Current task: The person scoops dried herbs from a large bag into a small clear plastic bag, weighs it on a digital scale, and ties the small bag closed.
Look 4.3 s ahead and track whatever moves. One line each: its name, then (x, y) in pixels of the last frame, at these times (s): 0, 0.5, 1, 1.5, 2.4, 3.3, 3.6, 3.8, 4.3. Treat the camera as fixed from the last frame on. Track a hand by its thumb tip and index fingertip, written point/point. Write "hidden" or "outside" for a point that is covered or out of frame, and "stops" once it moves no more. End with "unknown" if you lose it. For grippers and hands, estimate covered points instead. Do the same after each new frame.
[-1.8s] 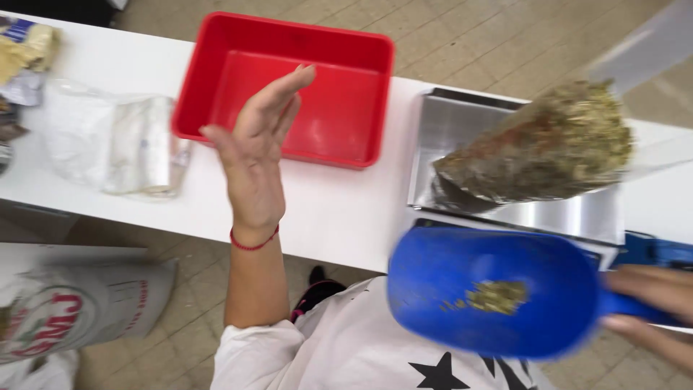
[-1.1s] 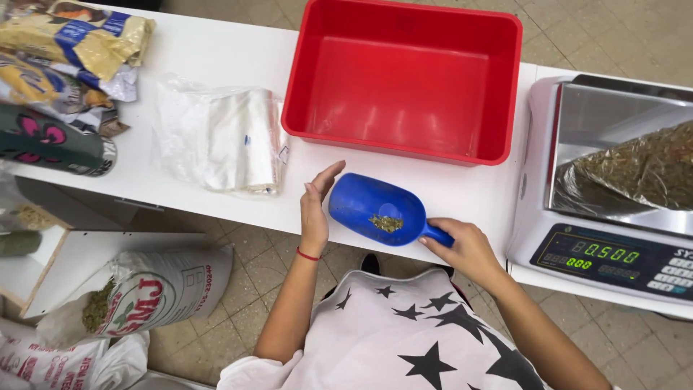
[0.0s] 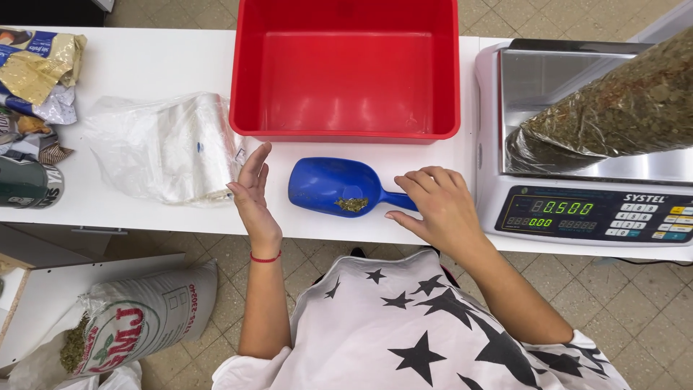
clear bag filled with herbs: (612, 114) (612, 114) (612, 114) (613, 93) (580, 114) (582, 99) (597, 103) (598, 108) (584, 115)
left hand: (226, 187)/(263, 145) (513, 191)/(500, 111) outside outside outside/(643, 13) outside/(624, 16) outside/(687, 3) outside (666, 58)/(658, 62)
right hand: (394, 213)/(397, 182) (567, 221)/(593, 187) outside outside outside outside outside outside outside

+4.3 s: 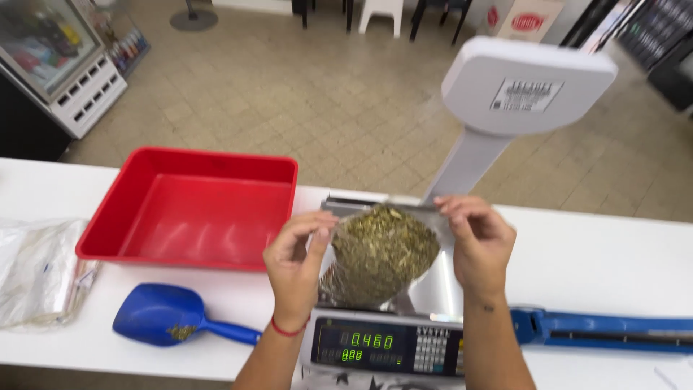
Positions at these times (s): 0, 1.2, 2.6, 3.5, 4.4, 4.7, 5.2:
clear bag filled with herbs: (379, 256) (314, 219) (119, 209) (122, 205) (116, 202) stops
left hand: (326, 225)/(330, 227) (288, 288)/(222, 181) (120, 230)/(22, 208) (141, 240)/(70, 200) outside/(22, 262) (36, 269)/(44, 242) (40, 274)/(45, 247)
right hand: (451, 212)/(451, 218) (335, 202)/(334, 190) (146, 156)/(123, 180) (136, 189)/(158, 206) outside (22, 331)/(28, 305) (30, 325)/(36, 302)

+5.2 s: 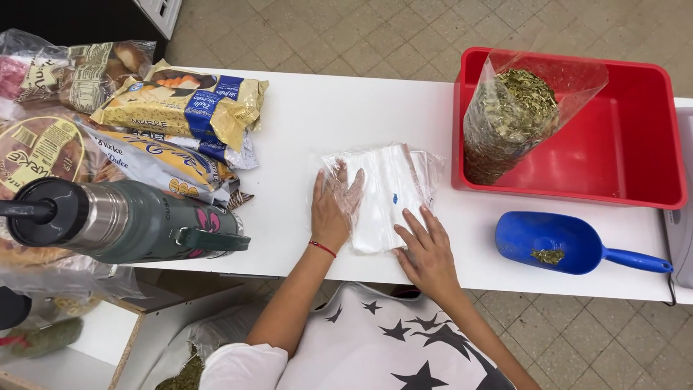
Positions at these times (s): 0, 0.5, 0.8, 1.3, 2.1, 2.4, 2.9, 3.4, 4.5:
empty clear plastic bag: hidden (376, 197) (371, 197) (382, 209) (354, 284) (340, 295) (430, 291) (494, 378) (540, 382)
left hand: (359, 198)/(360, 171) (359, 182)/(355, 166) (338, 180)/(325, 140) (337, 167)/(335, 145) (293, 306)/(294, 295) (249, 308)/(245, 293) (368, 268)/(334, 229) (494, 342)/(516, 340) (536, 375)/(535, 373)
right hand: (396, 249)/(394, 228) (397, 247)/(397, 225) (398, 247)/(400, 224) (397, 247)/(401, 223) (380, 253)/(326, 282) (434, 290)/(430, 293) (521, 297)/(512, 294) (526, 341)/(531, 340) (576, 343)/(565, 339)

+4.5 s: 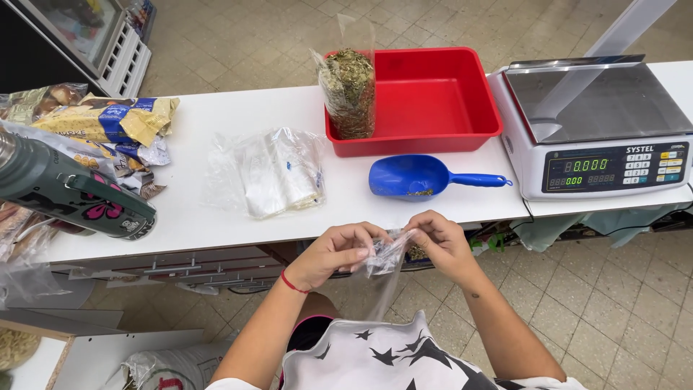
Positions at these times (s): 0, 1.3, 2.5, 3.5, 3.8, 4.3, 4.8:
blue plastic scoop: (419, 178) (419, 178) (419, 178) (419, 178) (419, 178) (419, 176) (363, 261)
empty clear plastic bag: (384, 265) (380, 289) (380, 343) (360, 347) (373, 350) (346, 282) (314, 287)
left hand: (370, 251)/(373, 253) (395, 357)/(400, 335) outside (379, 387)/(398, 363) (344, 339)/(357, 308) (324, 290)/(322, 259) (309, 309)/(294, 278)
right hand: (411, 231)/(405, 232) (395, 305)/(386, 299) (375, 309)/(367, 303) (352, 356)/(347, 353) (383, 312)/(372, 298) (458, 188)/(455, 175) (404, 251)/(395, 239)

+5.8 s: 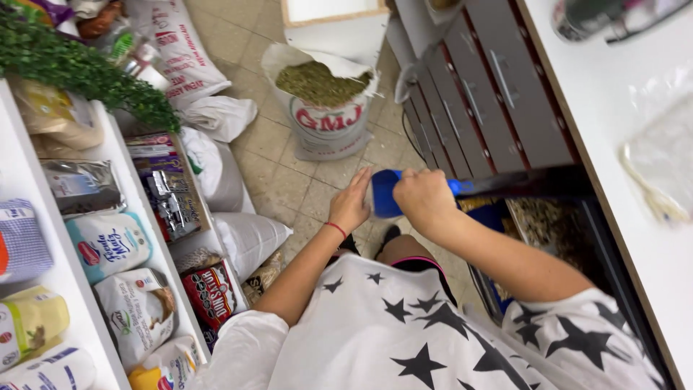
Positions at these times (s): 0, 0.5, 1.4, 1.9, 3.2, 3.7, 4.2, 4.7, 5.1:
blue plastic scoop: (394, 193) (342, 67) (320, 76) (340, 80) (315, 103) (311, 94) (311, 90) (334, 85) (342, 82)
empty clear plastic bag: (366, 200) (308, 160) (276, 97) (276, 106) (269, 94) (256, 86) (256, 93) (273, 89) (282, 91)
left hand: (365, 206)/(371, 169) (298, 171)/(290, 138) (266, 120)/(258, 90) (266, 127)/(258, 98) (289, 98)/(286, 87) (272, 102)/(274, 77) (246, 99)/(244, 74) (258, 98)/(264, 75) (263, 85)/(261, 63)
right hand: (417, 192)/(411, 191) (365, 87)/(363, 72) (345, 83)/(341, 82) (353, 91)/(354, 93) (327, 99)/(331, 111) (325, 99)/(331, 97) (335, 90)/(336, 86) (359, 84)/(361, 79) (371, 83)/(371, 77)

